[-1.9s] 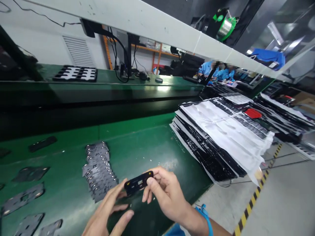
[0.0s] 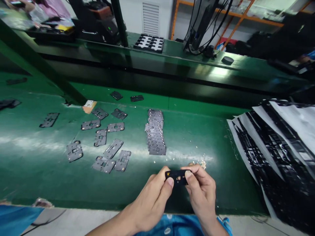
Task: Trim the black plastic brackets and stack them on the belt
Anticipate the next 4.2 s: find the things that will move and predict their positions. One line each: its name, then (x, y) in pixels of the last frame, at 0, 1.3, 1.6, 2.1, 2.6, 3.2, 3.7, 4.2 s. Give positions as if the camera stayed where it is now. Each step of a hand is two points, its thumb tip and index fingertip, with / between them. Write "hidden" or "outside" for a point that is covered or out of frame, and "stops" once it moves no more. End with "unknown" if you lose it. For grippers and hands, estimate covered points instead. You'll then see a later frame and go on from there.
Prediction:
black plastic bracket: (178, 177) (171, 180) (170, 179) (169, 178) (165, 175) (155, 150) (156, 153) (156, 153)
black plastic bracket: (137, 98) (137, 98) (137, 98) (137, 98) (137, 98) (137, 98) (137, 98) (159, 89)
left hand: (172, 178)/(170, 191) (164, 166)/(156, 183) (161, 171)/(157, 189) (160, 174)/(153, 185) (158, 173)/(151, 180) (149, 150)/(146, 148) (146, 103)/(147, 100) (165, 102)/(164, 99)
right hand: (187, 170)/(181, 173) (178, 182)/(173, 177) (178, 174)/(172, 176) (176, 169)/(172, 173) (171, 168)/(168, 170) (185, 158)/(184, 158) (192, 157)/(190, 154) unknown

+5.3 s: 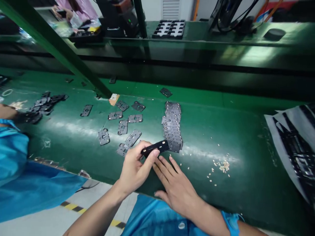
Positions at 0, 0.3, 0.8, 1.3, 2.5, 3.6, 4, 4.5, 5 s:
black plastic bracket: (155, 148) (150, 149) (149, 149) (148, 150) (157, 162) (186, 176) (188, 174) stops
left hand: (156, 149)/(154, 155) (151, 151)/(150, 158) (152, 151)/(150, 158) (151, 152)/(150, 158) (161, 163)/(160, 171) (189, 177)/(182, 188) (189, 172)/(182, 182) (180, 163)/(178, 178) (180, 164)/(179, 176)
right hand: (156, 191)/(153, 168) (189, 180)/(191, 159) (179, 181)/(174, 163) (163, 184)/(162, 163) (192, 169)/(189, 153) (205, 179)/(196, 176) (211, 179)/(205, 179) (198, 181)/(194, 181) (196, 181)/(192, 179)

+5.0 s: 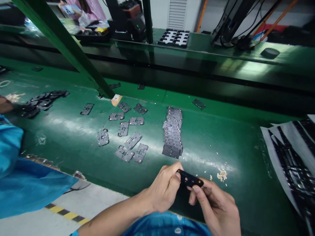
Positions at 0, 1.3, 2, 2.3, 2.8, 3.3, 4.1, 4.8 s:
black plastic bracket: (190, 180) (205, 180) (193, 181) (194, 181) (190, 182) (185, 178) (172, 159) (173, 156)
black plastic bracket: (199, 104) (199, 104) (199, 104) (199, 104) (199, 104) (199, 104) (199, 104) (232, 110)
left hand: (180, 171)/(178, 183) (198, 178)/(191, 196) (187, 172)/(187, 187) (185, 170)/(184, 186) (182, 166)/(178, 182) (178, 169)/(174, 183) (166, 160)/(165, 165) (166, 161)/(170, 164)
right hand: (195, 188)/(191, 186) (215, 178)/(207, 179) (203, 179)/(198, 183) (202, 180)/(198, 182) (196, 187)/(194, 182) (194, 175)/(189, 176) (206, 143)/(208, 137) (227, 111)/(231, 110)

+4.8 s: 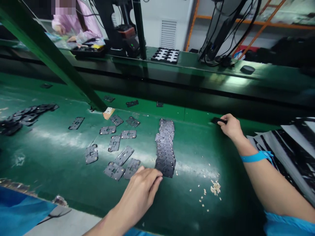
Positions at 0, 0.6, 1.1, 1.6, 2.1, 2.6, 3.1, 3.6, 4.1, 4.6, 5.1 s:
black plastic bracket: (219, 121) (186, 200) (188, 210) (189, 205) (192, 207) (189, 208) (187, 207) (184, 204) (182, 202) (177, 203) (211, 199)
left hand: (158, 177)/(162, 181) (179, 185)/(177, 198) (182, 195)/(180, 182) (189, 202)/(180, 208) (188, 201)/(180, 210) (188, 207)/(179, 217) (189, 209)/(180, 219) (189, 207)/(179, 216) (180, 191)/(178, 206) (178, 190)/(174, 202) (184, 208)/(187, 204)
right hand: (215, 121)/(218, 120) (192, 200)/(193, 182) (201, 200)/(194, 195) (192, 197)/(192, 192) (197, 199)/(197, 196) (201, 207)/(197, 203) (202, 207)/(197, 205) (205, 210)/(200, 213) (199, 201)/(201, 196) (199, 206)/(201, 199) (214, 198)/(213, 187)

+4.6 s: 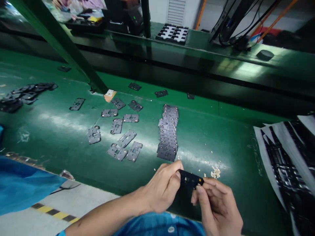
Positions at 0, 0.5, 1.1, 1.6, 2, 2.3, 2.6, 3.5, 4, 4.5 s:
black plastic bracket: (190, 180) (202, 176) (199, 174) (207, 179) (203, 182) (202, 184) (199, 186) (192, 184) (183, 181) (177, 178)
left hand: (181, 172)/(177, 183) (186, 188)/(189, 185) (193, 176)/(192, 187) (197, 190)/(203, 175) (199, 182)/(192, 195) (195, 184)/(190, 195) (191, 181)/(188, 195) (184, 170)/(180, 188) (177, 172)/(171, 186) (169, 173)/(167, 185)
right hand: (201, 188)/(204, 181) (217, 181)/(217, 171) (211, 182)/(206, 168) (219, 183)/(218, 171) (215, 183)/(210, 178) (214, 181)/(208, 182) (209, 182)/(205, 185) (199, 189)/(197, 185) (192, 179)/(187, 177) (183, 172)/(180, 176)

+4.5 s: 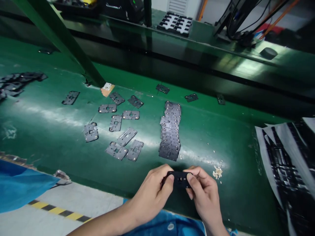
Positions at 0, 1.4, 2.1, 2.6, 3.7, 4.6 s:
black plastic bracket: (180, 179) (171, 159) stops
black plastic bracket: (221, 99) hidden (245, 230) (196, 188) (188, 186) (193, 188)
right hand: (187, 173)/(183, 177) (198, 139)/(198, 138) (195, 193)/(195, 188) (195, 179)/(193, 180) (198, 186)/(194, 181) (202, 187)/(198, 183)

